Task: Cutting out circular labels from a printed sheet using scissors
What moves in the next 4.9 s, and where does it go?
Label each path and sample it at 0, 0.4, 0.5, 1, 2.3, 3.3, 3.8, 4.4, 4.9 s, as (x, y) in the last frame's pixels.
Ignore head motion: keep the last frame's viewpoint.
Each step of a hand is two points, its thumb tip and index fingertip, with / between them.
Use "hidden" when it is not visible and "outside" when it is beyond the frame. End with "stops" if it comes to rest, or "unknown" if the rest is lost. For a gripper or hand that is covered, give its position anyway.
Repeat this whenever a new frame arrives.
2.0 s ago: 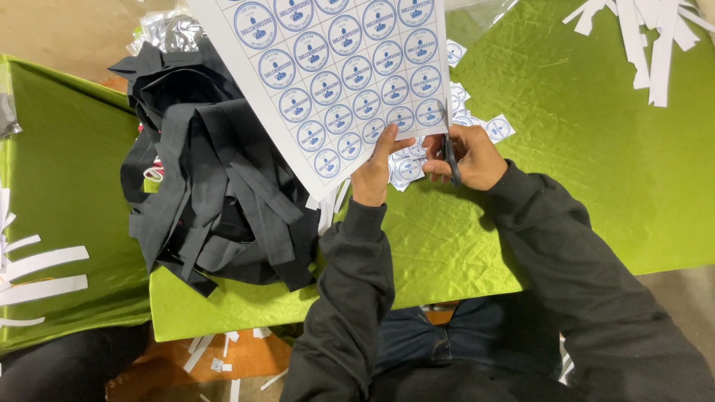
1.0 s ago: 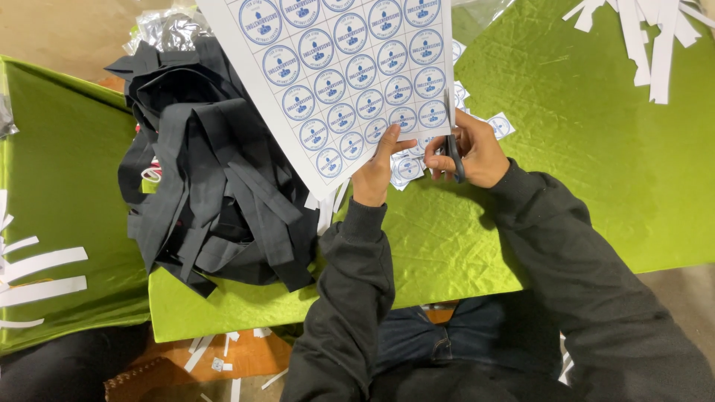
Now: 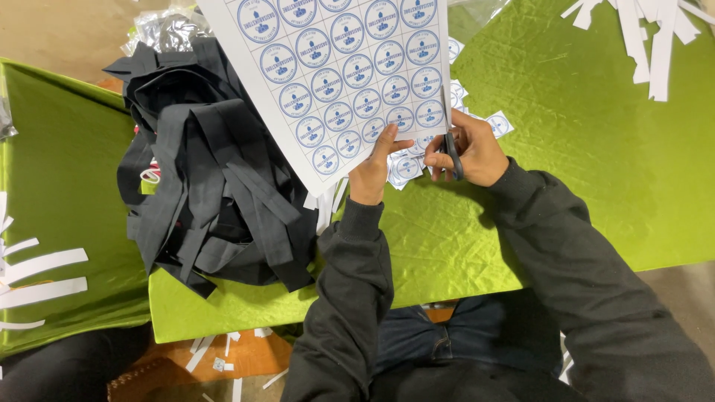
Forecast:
printed sheet of blue circular labels: (341, 70) (344, 70) (346, 70) (353, 70) (363, 71) (376, 71) (379, 70) (384, 71) (382, 76)
gray-handled scissors: (449, 135) (450, 134) (451, 134) (456, 132) (461, 126) (470, 122) (473, 120) (478, 117) (470, 129)
left hand: (395, 136)/(392, 120) (398, 130)/(398, 115) (399, 129)/(397, 113) (404, 131)/(400, 115) (407, 144)/(405, 136) (415, 131)/(411, 124) (409, 137)/(392, 112) (414, 144)/(390, 112) (271, 149)/(296, 94)
right hand: (421, 162)/(422, 129) (423, 160)/(422, 128) (424, 160)/(424, 130) (427, 155)/(428, 129) (433, 152)/(433, 119) (439, 146)/(442, 117) (440, 142)/(446, 113) (438, 131)/(449, 109) (432, 138)/(441, 113)

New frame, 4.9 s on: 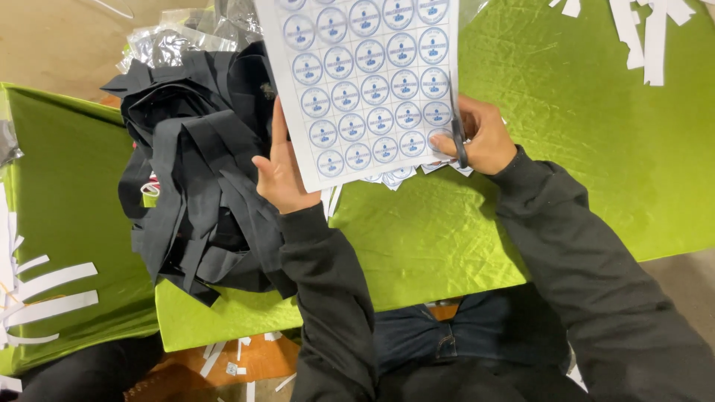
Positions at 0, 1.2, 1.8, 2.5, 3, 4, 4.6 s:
printed sheet of blue circular labels: (364, 76) (336, 87) (339, 87) (339, 90) (340, 92) stops
gray-handled scissors: (456, 123) (441, 122) (440, 123) (442, 122) stops
left hand: (258, 155)/(282, 99) (331, 146)/(306, 115) (333, 148)/(306, 115) stops
right hand: (418, 134)/(426, 109) (413, 145)/(412, 119) stops

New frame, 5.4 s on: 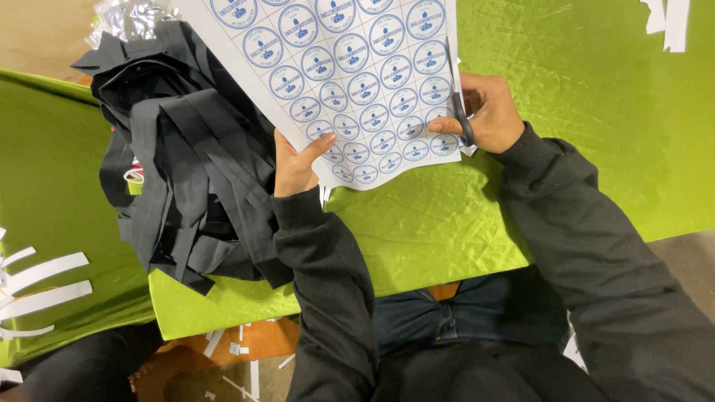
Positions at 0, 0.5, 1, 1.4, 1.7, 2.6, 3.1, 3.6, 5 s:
printed sheet of blue circular labels: (349, 73) (352, 74) (354, 76) (356, 76) (356, 76) (359, 80) (361, 82) (363, 83) (370, 92)
thin white paper strip: hidden hidden hidden hidden hidden (470, 118) (472, 118) (468, 121) (472, 138)
left hand: (334, 133)/(312, 100) (336, 136)/(316, 103) (339, 138)/(322, 104) (340, 140)/(323, 105) (340, 141)/(321, 105) (343, 143)/(325, 109) (346, 144)/(329, 107) (346, 146)/(332, 107) (320, 128)/(320, 107)
right hand: (430, 128)/(423, 87) (432, 125)/(424, 83) (433, 124)/(426, 78) (433, 125)/(426, 80) (434, 123)/(427, 82) (433, 122)/(428, 79) (435, 121)/(430, 76) (434, 117)/(429, 71) (441, 120)/(431, 81)

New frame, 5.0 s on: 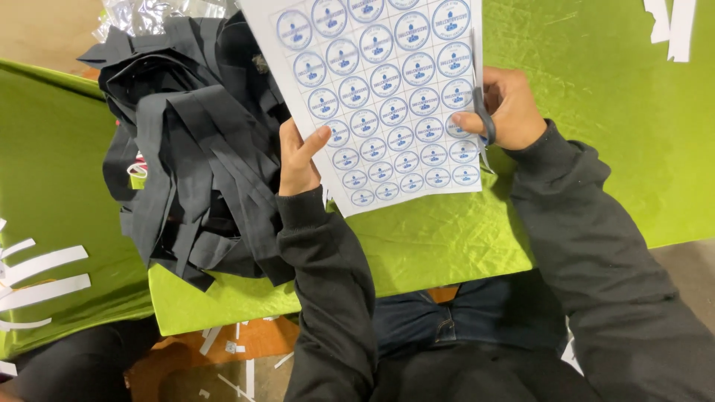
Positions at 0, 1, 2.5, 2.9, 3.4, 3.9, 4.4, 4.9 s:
printed sheet of blue circular labels: (382, 92) (387, 97) (389, 110) (387, 110) (387, 112) (388, 113) (397, 122) (391, 118)
left hand: (332, 126)/(332, 105) (351, 130)/(337, 93) (360, 150)/(350, 107) (360, 151)/(352, 108) (362, 154)/(357, 113) (362, 155)/(356, 112) (360, 157)/(351, 112) (362, 140)/(347, 100)
right hand: (453, 121)/(443, 82) (442, 115)/(439, 84) (442, 115)/(442, 90) (443, 113)/(442, 92) (445, 116)/(442, 84) (447, 116)/(443, 82) (455, 112)/(447, 93) (448, 116)/(446, 100)

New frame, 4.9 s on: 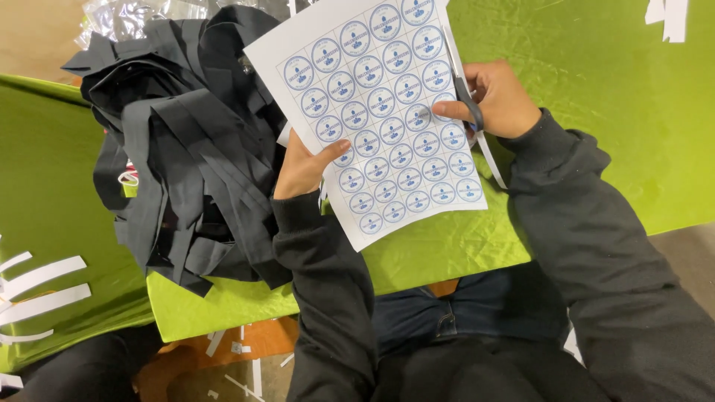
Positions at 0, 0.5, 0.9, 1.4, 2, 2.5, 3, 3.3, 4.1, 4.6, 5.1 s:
printed sheet of blue circular labels: (378, 116) (380, 119) (383, 120) (385, 123) (389, 126) (391, 128) (392, 130) (394, 132) (398, 135) stops
gray-handled scissors: (459, 82) (461, 79) (463, 77) (465, 75) (471, 72) (474, 71) (476, 69) (477, 68) (481, 65) (485, 61) (487, 60)
thin white paper strip: (476, 127) (473, 125) (475, 125) (477, 125) (480, 123) (482, 123) (486, 122) (487, 121) (489, 119) stops
left hand: (349, 140)/(333, 99) (351, 148)/(337, 106) (353, 151)/(341, 108) (355, 155)/(342, 111) (358, 156)/(345, 110) (358, 160)/(349, 115) (359, 162)/(351, 117) (360, 163)/(350, 118) (363, 166)/(356, 120) (364, 168)/(360, 122) (365, 170)/(362, 123)
right hand: (436, 111)/(433, 94) (434, 110)/(431, 87) (436, 107)/(432, 80) (438, 107)/(432, 79) (442, 103)/(435, 70) (443, 101)/(440, 74) (443, 100)/(440, 71) (445, 98)/(443, 73) (448, 93)/(446, 64) (452, 89)/(449, 61) (453, 86)/(453, 63)

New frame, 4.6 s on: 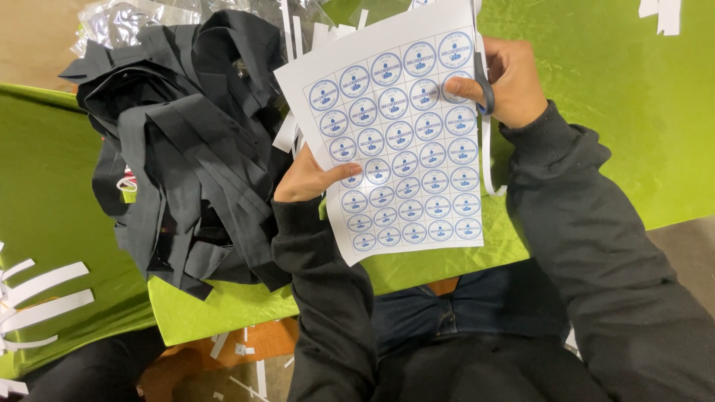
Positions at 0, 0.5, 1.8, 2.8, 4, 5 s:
printed sheet of blue circular labels: (394, 136) (397, 136) (353, 110) (354, 111) (337, 99) (340, 100)
gray-handled scissors: (478, 58) (480, 57) (482, 54) (488, 59) (452, 36) hidden
thin white paper strip: (485, 114) (485, 111) (480, 78) (491, 90) (464, 54) hidden
left hand: (360, 169)/(355, 123) (362, 170)/(356, 123) (316, 127)/(304, 100) (317, 128)/(305, 101) (299, 119)/(284, 92) (296, 115)/(288, 95)
right hand: (446, 87)/(442, 59) (447, 84)/(446, 61) (462, 71)/(472, 5) (447, 83)/outside (427, 78)/outside unknown

